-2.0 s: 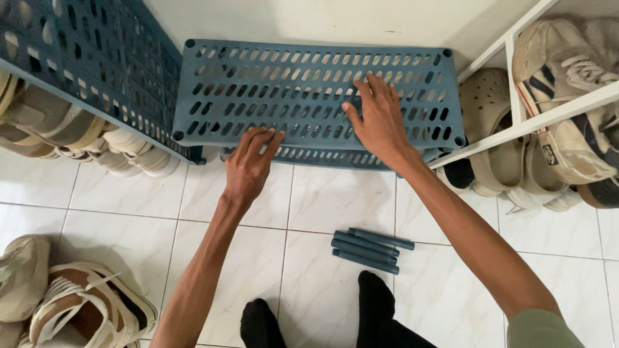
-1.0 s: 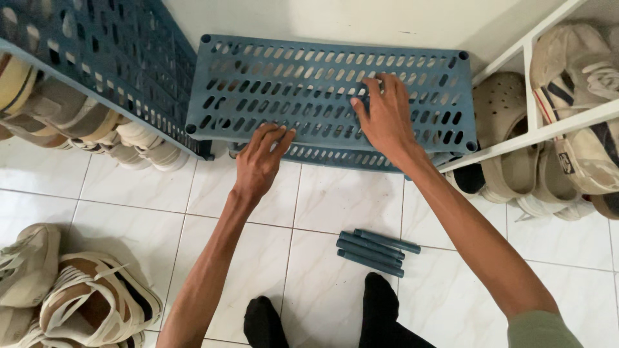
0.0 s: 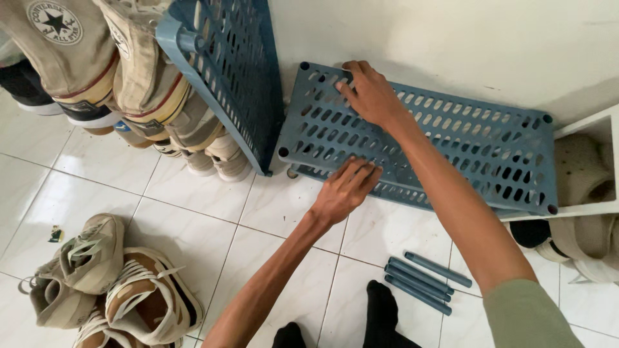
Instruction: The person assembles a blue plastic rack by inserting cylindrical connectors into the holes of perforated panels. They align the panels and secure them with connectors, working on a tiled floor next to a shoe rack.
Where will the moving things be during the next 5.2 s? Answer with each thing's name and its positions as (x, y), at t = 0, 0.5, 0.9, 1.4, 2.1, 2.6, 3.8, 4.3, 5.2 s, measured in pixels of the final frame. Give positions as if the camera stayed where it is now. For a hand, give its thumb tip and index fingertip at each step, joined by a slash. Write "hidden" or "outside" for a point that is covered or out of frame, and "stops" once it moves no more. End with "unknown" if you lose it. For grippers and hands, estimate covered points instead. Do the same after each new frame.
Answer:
blue perforated shelf panel: (418, 135) (422, 135) (425, 131) (425, 140) (411, 137) (412, 136) (415, 141) (413, 148) (418, 144)
left hand: (367, 181)/(376, 170) (362, 183)/(376, 169) (277, 92)/(281, 79) (303, 90)/(305, 69) (309, 86)/(313, 73) (305, 84)/(310, 71) (309, 76)/(308, 66) (308, 82)/(304, 76) (309, 78)/(308, 76)
right hand: (340, 85)/(347, 68) (324, 59)/(324, 65) (319, 60)/(319, 66) (320, 63)/(324, 71) (327, 62)/(333, 73) (326, 63)/(334, 75) (319, 71)/(315, 69) (317, 74)/(312, 74) (323, 66)/(320, 65)

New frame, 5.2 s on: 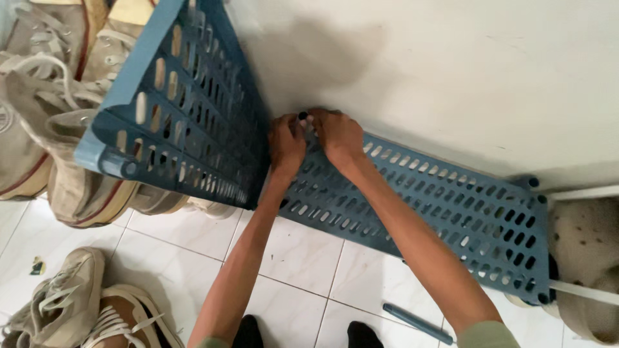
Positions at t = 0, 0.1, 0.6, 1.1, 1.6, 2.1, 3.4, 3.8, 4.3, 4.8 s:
blue perforated shelf panel: (414, 201) (417, 205) (432, 214) (421, 199) (411, 197) stops
left hand: (300, 122)/(298, 118) (301, 121)/(299, 115) (354, 135)/(359, 118) (522, 200)/(539, 181) (545, 198)/(551, 184) (560, 191)/(546, 187) (562, 198)/(563, 182) (566, 185)/(566, 184) (567, 182)/(566, 183) (565, 188)/(564, 185)
right hand: (314, 117)/(311, 113) (324, 123)/(325, 116) (484, 170)/(487, 170) (556, 208)/(586, 207) (558, 206)/(581, 210) (562, 203)/(567, 206) (566, 200)/(577, 200) (578, 196)/(578, 204) (587, 191)/(577, 202) (579, 190)/(571, 200)

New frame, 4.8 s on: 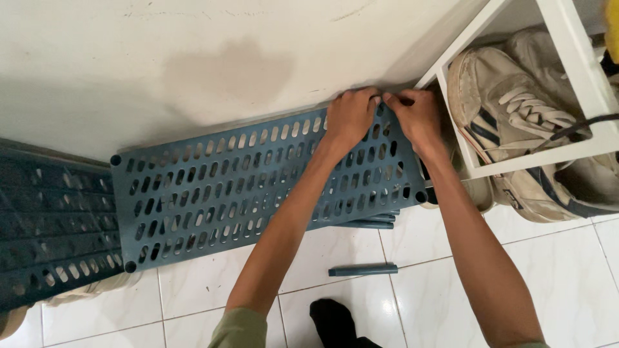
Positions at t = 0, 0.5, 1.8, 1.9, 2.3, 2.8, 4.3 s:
blue perforated shelf panel: (266, 180) (271, 180) (266, 188) (266, 189) (267, 194) (268, 190) (275, 188)
left hand: (375, 101)/(377, 97) (378, 132)/(378, 105) (393, 188)/(397, 170) (401, 210)/(404, 191) (399, 213)/(414, 193) (393, 213)/(413, 195) (389, 202)/(402, 187)
right hand: (385, 97)/(391, 106) (386, 96)/(394, 113) (408, 159)/(417, 175) (411, 169)/(412, 178) (423, 179)/(409, 181) (417, 178)/(407, 192) (393, 131)/(403, 101)

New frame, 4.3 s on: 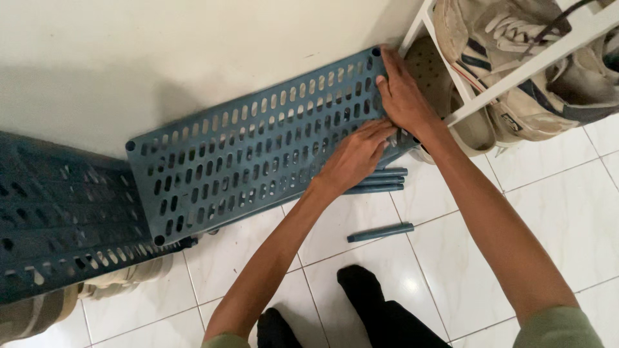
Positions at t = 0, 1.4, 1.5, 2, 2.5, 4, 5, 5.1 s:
blue perforated shelf panel: (273, 147) (262, 144) (261, 144) (262, 143) (265, 146) (258, 143) stops
left hand: (383, 144)/(393, 128) (355, 72)/(357, 49) (355, 72)/(356, 49) (353, 73)/(359, 45) (352, 76)/(356, 46) (351, 79)/(359, 49) (340, 103)/(338, 77) (322, 112)/(319, 87)
right hand: (379, 75)/(385, 45) (363, 65)/(369, 35) (363, 64)/(369, 35) (368, 50)/(364, 57) (367, 49)/(363, 53) (382, 79)/(385, 95) (369, 83)/(375, 66) (353, 91)/(358, 76)

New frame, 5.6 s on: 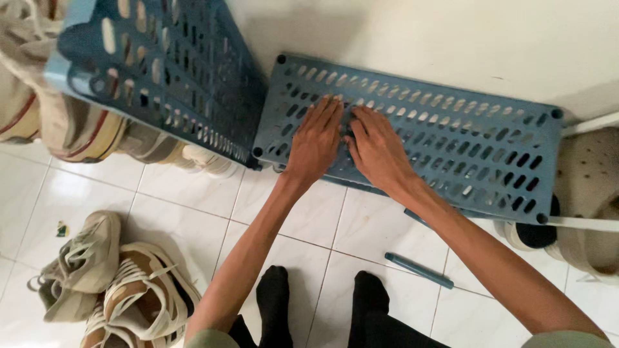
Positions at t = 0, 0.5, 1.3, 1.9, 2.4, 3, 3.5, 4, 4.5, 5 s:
blue perforated shelf panel: (406, 133) (375, 141) (357, 154) (356, 154) (354, 156) (362, 156) (358, 150) (355, 148) (357, 149) (379, 142)
left hand: (337, 128)/(338, 104) (251, 171)/(217, 151) (257, 175)/(221, 151) (253, 178)/(236, 165) (244, 178)/(231, 167) (244, 177)/(231, 169) (243, 176)/(232, 172) (246, 178)/(234, 172) (246, 178)/(235, 174) (233, 171)/(231, 152)
right hand: (348, 138)/(353, 122) (248, 155)/(244, 141) (231, 178)/(223, 163) (228, 176)/(228, 168) (228, 178)/(227, 168) (211, 148)/(219, 148) (213, 151)/(225, 154) (213, 151)/(217, 153) (208, 151)/(206, 146) (257, 124)/(253, 118)

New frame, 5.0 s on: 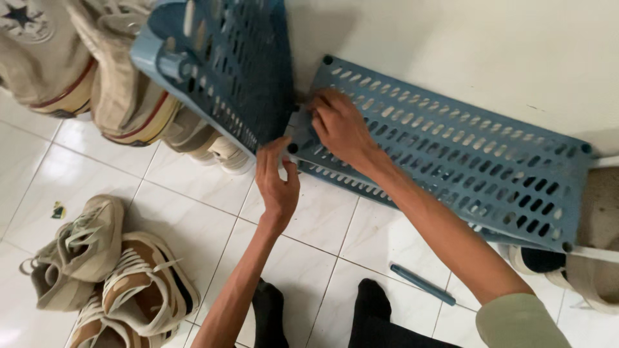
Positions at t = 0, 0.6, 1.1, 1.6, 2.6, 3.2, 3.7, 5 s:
blue perforated shelf panel: (440, 150) (449, 150) (455, 151) (454, 152) (458, 156) (447, 170) (408, 209) (475, 196)
left hand: (286, 158)/(290, 139) (444, 133)/(450, 110) (482, 139)/(488, 113) (477, 136)/(483, 106) (424, 128)/(427, 102) (319, 143)/(320, 120) (238, 179)/(227, 172) (492, 261)/(489, 261)
right hand: (316, 115)/(313, 108) (516, 137)/(540, 128) (548, 149)/(602, 143) (537, 148)/(594, 143) (490, 153)/(518, 138) (327, 128)/(331, 117) (188, 162)/(207, 147) (503, 257)/(513, 267)

